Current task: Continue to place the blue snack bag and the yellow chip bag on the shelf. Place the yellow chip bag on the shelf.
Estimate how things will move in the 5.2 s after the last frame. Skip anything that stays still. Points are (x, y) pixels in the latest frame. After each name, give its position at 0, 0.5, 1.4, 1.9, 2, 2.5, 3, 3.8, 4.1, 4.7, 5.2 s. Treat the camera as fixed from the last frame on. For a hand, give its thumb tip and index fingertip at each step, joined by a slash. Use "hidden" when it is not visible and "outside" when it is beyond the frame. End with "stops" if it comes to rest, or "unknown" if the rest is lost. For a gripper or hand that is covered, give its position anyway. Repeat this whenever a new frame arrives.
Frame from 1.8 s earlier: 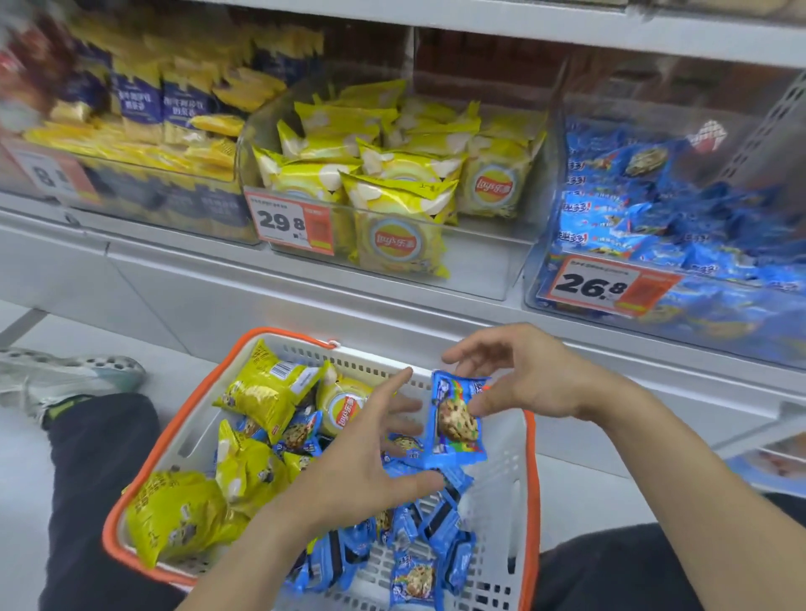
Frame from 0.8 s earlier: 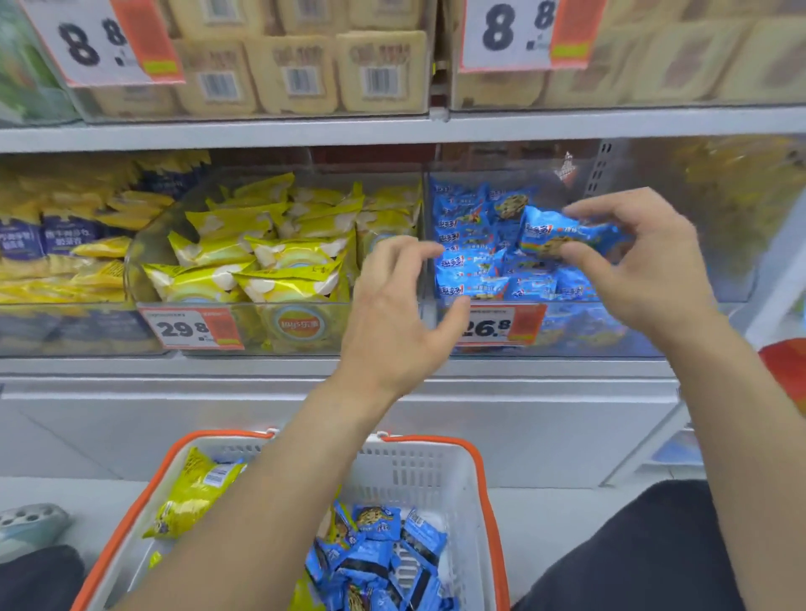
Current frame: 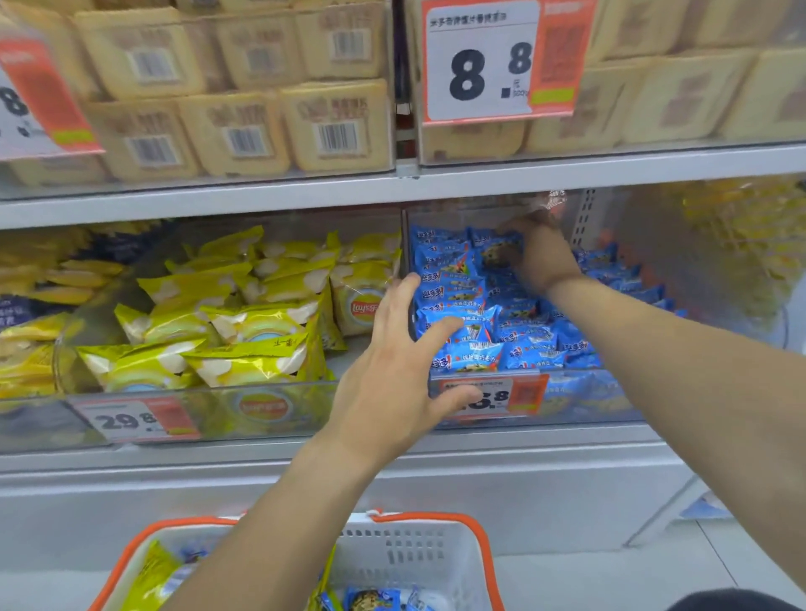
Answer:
yellow Lay's chip bag: hidden hidden outside outside outside outside outside (345, 295) (348, 304) (364, 314) (368, 318)
left hand: (480, 388)/(461, 316) (481, 389)/(465, 313) outside outside outside outside outside/(193, 585) (241, 341)/(251, 291) (293, 312)/(288, 303) (292, 313)/(299, 298) (297, 309)/(301, 300)
right hand: (509, 247)/(501, 232) (539, 274)/(513, 213) outside outside outside outside outside/(225, 529) (367, 310)/(362, 255) (356, 305)/(365, 266) (362, 328)/(354, 284) (336, 329)/(353, 291)

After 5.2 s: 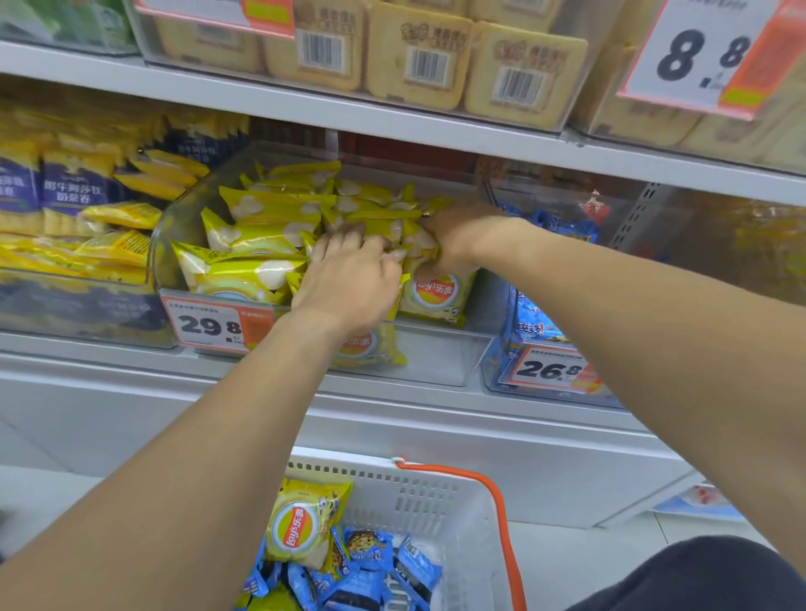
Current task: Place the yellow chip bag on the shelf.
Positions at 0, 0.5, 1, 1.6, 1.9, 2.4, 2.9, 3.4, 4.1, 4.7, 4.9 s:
yellow Lay's chip bag: (304, 522) (304, 522) (304, 522) (295, 527) (317, 548) (380, 514) (399, 459) (467, 388) (448, 264) (428, 297) (427, 293)
left hand: (388, 252)/(380, 245) (397, 247)/(383, 228) (276, 489)/(278, 464) (255, 574)/(250, 543) (255, 570)/(251, 558) (311, 518)/(299, 497) (392, 475)/(370, 436) (464, 423)/(448, 340) (386, 259)/(379, 249) (381, 258)/(378, 253) (381, 260)/(376, 259)
right hand: (412, 281)/(427, 248) (435, 289)/(446, 222) (315, 475)/(323, 468) (292, 555)/(313, 504) (319, 589)/(349, 520) (376, 558)/(381, 506) (412, 468)/(414, 451) (471, 431)/(461, 330) (448, 264)/(470, 212) (426, 299)/(427, 267) (418, 310)/(426, 263)

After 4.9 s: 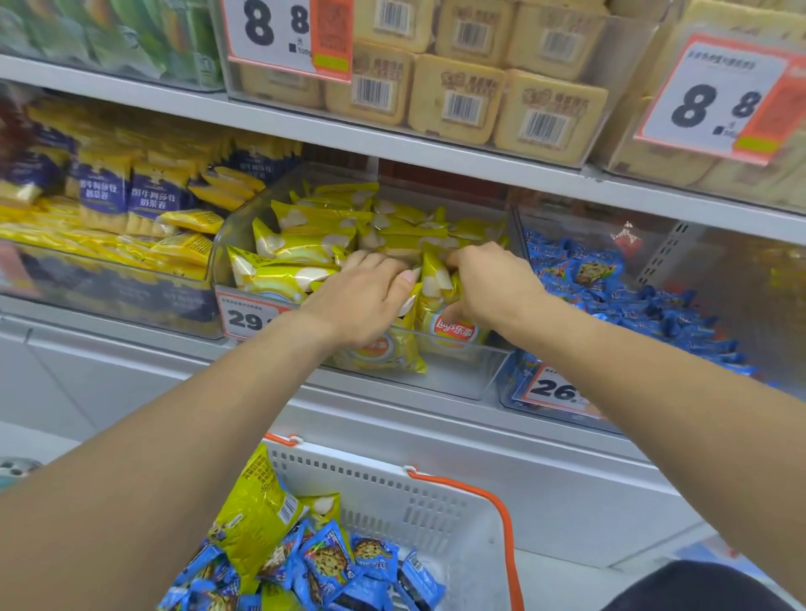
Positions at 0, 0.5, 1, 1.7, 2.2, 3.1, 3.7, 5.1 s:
yellow Lay's chip bag: outside outside outside outside outside (316, 535) (483, 263) (463, 332)
left hand: (409, 274)/(405, 274) (412, 273)/(401, 277) (411, 287)/(413, 264) outside/(221, 566) outside (303, 536)/(294, 527) (406, 306)/(392, 255) (396, 295)/(404, 278)
right hand: (439, 324)/(451, 280) (436, 321)/(449, 268) (451, 313)/(455, 285) (299, 511)/(286, 488) outside (348, 535)/(336, 474) (486, 292)/(497, 219) (457, 321)/(447, 286)

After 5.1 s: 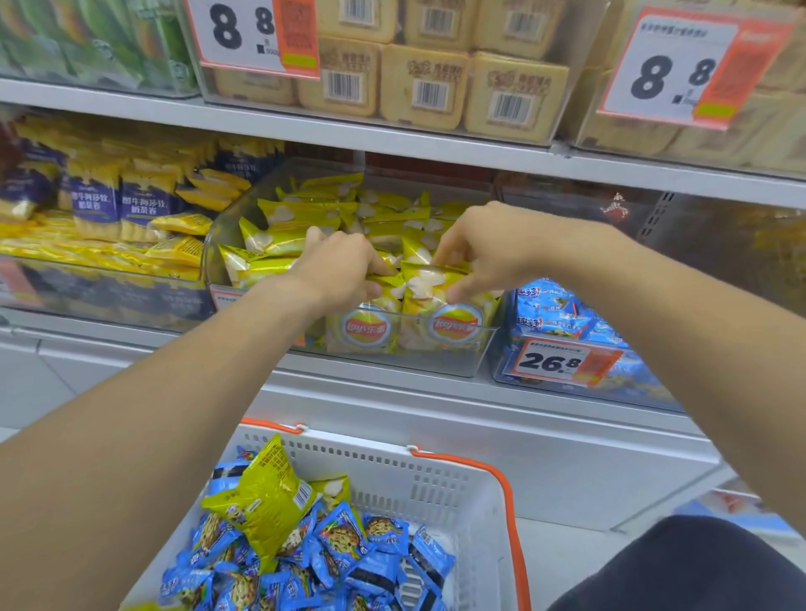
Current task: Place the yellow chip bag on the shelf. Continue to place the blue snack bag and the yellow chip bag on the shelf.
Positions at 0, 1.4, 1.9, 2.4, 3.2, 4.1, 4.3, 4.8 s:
yellow Lay's chip bag: (450, 312) (440, 326) stops
blue snack bag: (343, 538) (343, 538) (340, 550) (370, 549) (487, 408) (582, 249) stops
left hand: (384, 282)/(391, 265) (321, 570)/(322, 537) (313, 599)/(310, 555) (355, 548)/(343, 559) (465, 381)/(452, 351) (557, 336)/(527, 260) stops
right hand: (442, 302)/(432, 270) (386, 538)/(382, 518) (335, 560)/(355, 538) (363, 568)/(381, 559) (498, 408)/(502, 387) (588, 250)/(594, 234) (590, 250)/(587, 232) (587, 261)/(624, 210)

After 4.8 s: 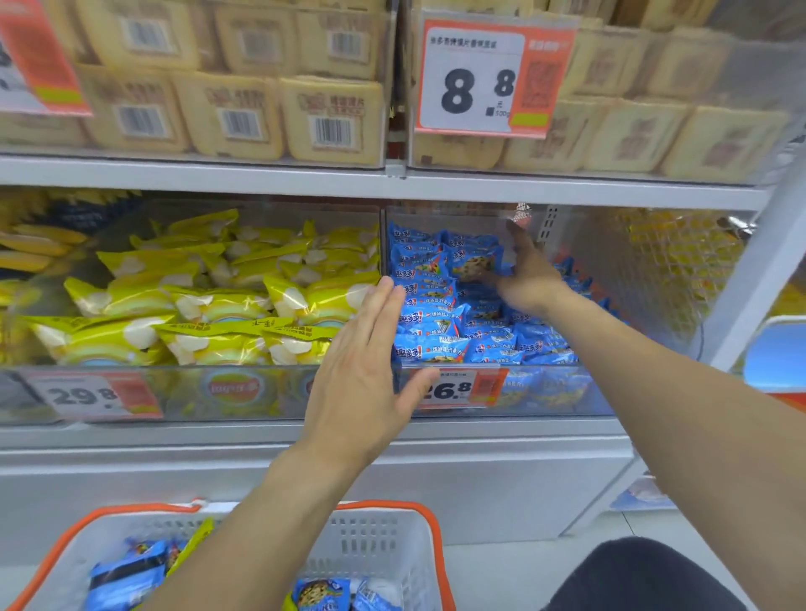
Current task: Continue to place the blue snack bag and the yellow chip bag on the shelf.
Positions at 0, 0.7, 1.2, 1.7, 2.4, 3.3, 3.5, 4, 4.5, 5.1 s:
blue snack bag: outside outside outside outside (285, 537) (475, 261) (477, 270) (478, 277) (478, 277) hidden
left hand: (434, 366)/(396, 286) outside outside outside (269, 544)/(262, 535) (433, 382)/(392, 286) (431, 384)/(392, 287) (435, 381)/(394, 283) (306, 516)/(308, 473) outside
right hand: (479, 273)/(507, 219) outside/(266, 610) outside outside (306, 540)/(310, 495) (487, 265)/(485, 249) (485, 270)/(482, 256) (499, 277)/(507, 240) (369, 468)/(366, 456) outside

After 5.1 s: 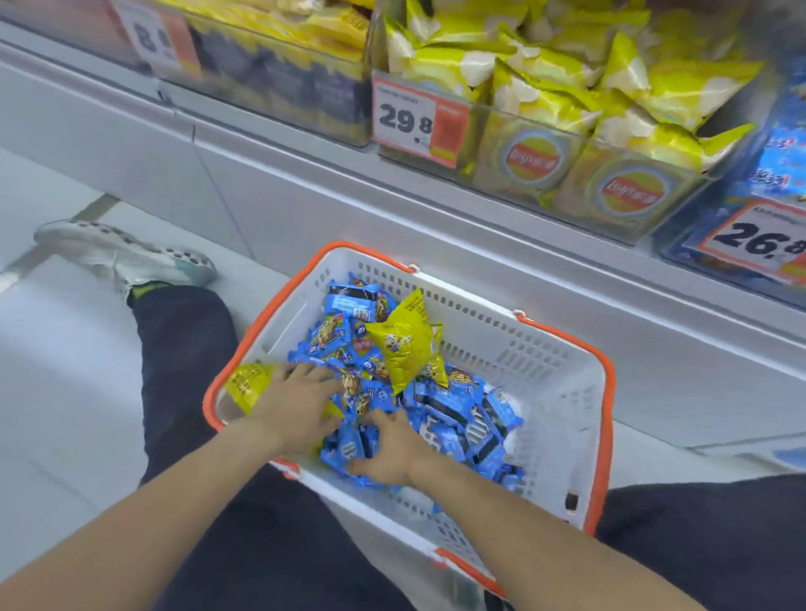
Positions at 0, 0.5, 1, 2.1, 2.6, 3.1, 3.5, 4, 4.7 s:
blue snack bag: (364, 442) (378, 449) (428, 387) outside outside outside stops
left hand: (343, 412)/(349, 378) (348, 419)/(339, 402) (428, 395)/(410, 360) outside (791, 223)/(802, 108) (779, 225)/outside (628, 330)/(621, 314) (450, 474)/(450, 453) (462, 444)/(446, 427)
right hand: (344, 469)/(363, 424) (357, 479)/(382, 439) (425, 415)/(437, 405) outside outside outside (753, 219)/(753, 217) (494, 450)/(478, 436) (466, 443)/(475, 424)

